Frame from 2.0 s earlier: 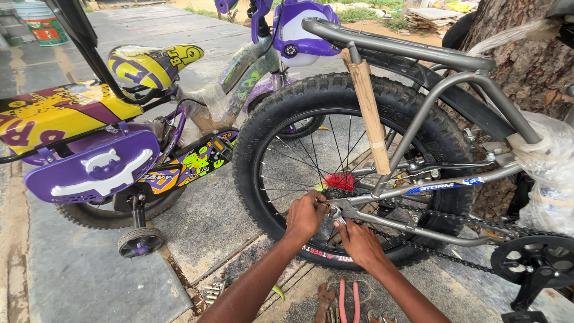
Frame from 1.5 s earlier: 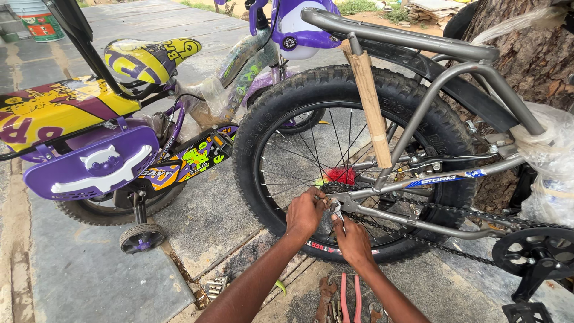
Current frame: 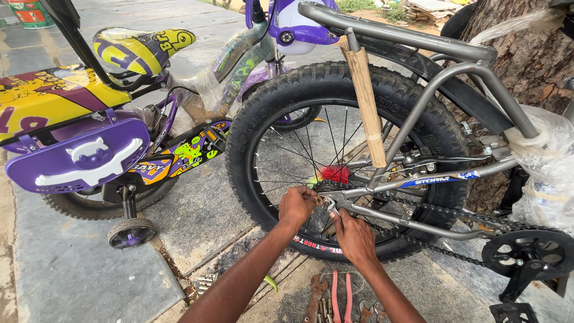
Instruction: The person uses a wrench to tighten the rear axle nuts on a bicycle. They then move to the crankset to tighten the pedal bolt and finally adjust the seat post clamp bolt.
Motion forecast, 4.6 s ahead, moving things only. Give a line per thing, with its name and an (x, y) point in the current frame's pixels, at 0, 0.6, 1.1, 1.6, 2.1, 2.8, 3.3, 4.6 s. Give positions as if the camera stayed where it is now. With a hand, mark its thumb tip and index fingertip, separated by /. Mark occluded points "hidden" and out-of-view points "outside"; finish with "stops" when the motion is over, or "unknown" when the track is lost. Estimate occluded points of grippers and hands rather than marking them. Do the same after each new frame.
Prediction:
silver open-end wrench: (334, 211) (332, 210) (331, 209) (326, 280) (335, 233) (332, 214) (332, 214) (342, 230)
right hand: (333, 215)/(339, 216) (331, 214)/(338, 220) (331, 212)/(339, 221) (318, 253)/(316, 258) (331, 235)/(333, 247) (329, 215)/(335, 224) (330, 216)/(333, 224) (338, 232)/(342, 235)

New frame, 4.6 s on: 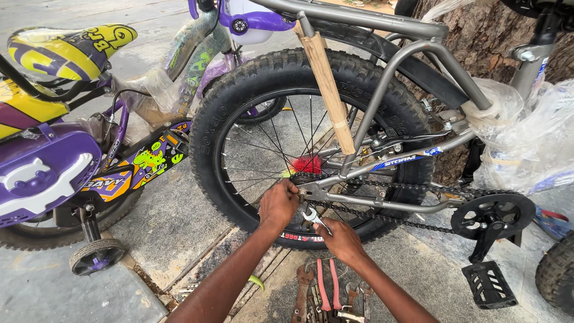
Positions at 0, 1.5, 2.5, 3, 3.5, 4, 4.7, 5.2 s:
silver open-end wrench: (319, 223) (315, 209) (309, 207) (309, 205) (310, 206) (309, 207) (318, 217) (311, 208)
right hand: (315, 226)/(320, 228) (312, 211)/(321, 225) (306, 209)/(308, 222) (305, 207)/(309, 215) (305, 208)/(309, 213) (304, 209)/(309, 217) (317, 217)/(325, 224) (310, 210)/(315, 223)

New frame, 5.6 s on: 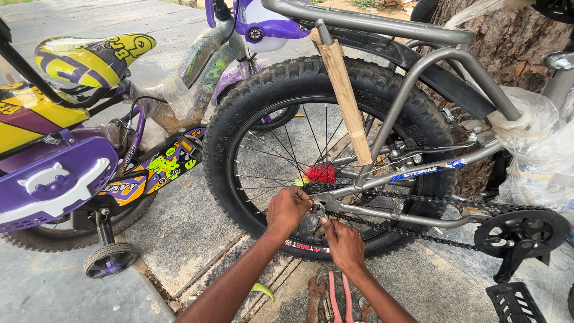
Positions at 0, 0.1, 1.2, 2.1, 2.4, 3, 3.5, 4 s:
left hand: (309, 203)/(305, 201) (310, 202)/(307, 200) (312, 205)/(302, 185) (310, 205)/(300, 187) (311, 206)/(302, 186) (311, 212)/(306, 194) (309, 213)/(309, 202) (306, 208)/(311, 200)
right hand: (324, 218)/(327, 235) (323, 218)/(324, 239) (320, 221)/(327, 231) (318, 220)/(326, 241) (318, 219)/(325, 238) (321, 219)/(329, 239) (326, 234)/(332, 228) (331, 240)/(327, 234)

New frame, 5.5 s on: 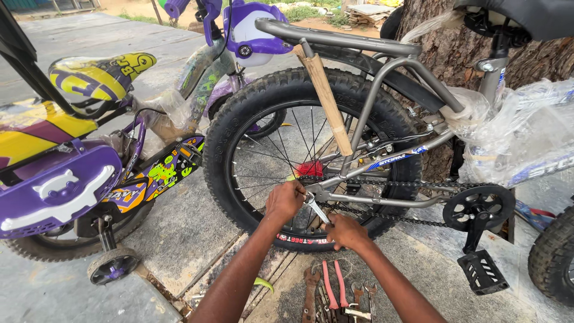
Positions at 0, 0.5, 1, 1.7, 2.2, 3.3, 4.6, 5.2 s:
left hand: (302, 198)/(302, 192) (299, 196)/(302, 190) (297, 194)/(300, 190) (296, 196)/(301, 192) (301, 194)/(301, 193) (302, 196)/(302, 190) (297, 198)/(303, 209) (301, 195)/(307, 208)
right hand: (325, 228)/(327, 223) (324, 228)/(327, 229) (320, 233)/(319, 232) (322, 230)/(324, 231) (322, 231)/(327, 236) (329, 236)/(331, 230) (326, 238)/(329, 217) (313, 235)/(318, 228)

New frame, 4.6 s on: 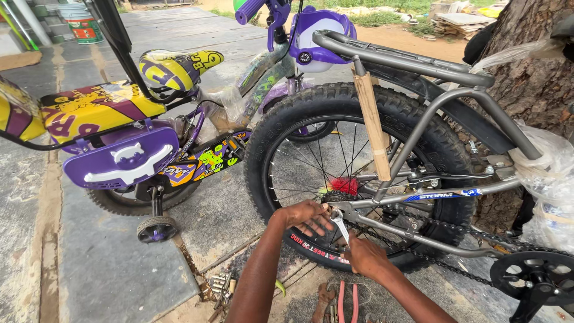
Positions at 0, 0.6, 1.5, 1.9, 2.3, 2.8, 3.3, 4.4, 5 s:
silver open-end wrench: (343, 231) (339, 228) (343, 228) (342, 227) (343, 227) (340, 231) (341, 228) (336, 232) (325, 289)
left hand: (325, 206)/(330, 218) (329, 204)/(333, 218) (330, 204)/(336, 214) (329, 204)/(334, 211) (329, 206)/(330, 219) (328, 202)/(329, 215) (330, 208)/(325, 214) (333, 211)/(326, 205) (285, 253)/(288, 253)
right hand: (346, 254)/(354, 234) (332, 247)/(340, 242) (342, 241)/(350, 245) (340, 243)/(348, 250) (340, 242)/(349, 247) (335, 244)/(345, 251) (340, 243)/(348, 247) (333, 237)/(344, 236) (319, 298)/(326, 290)

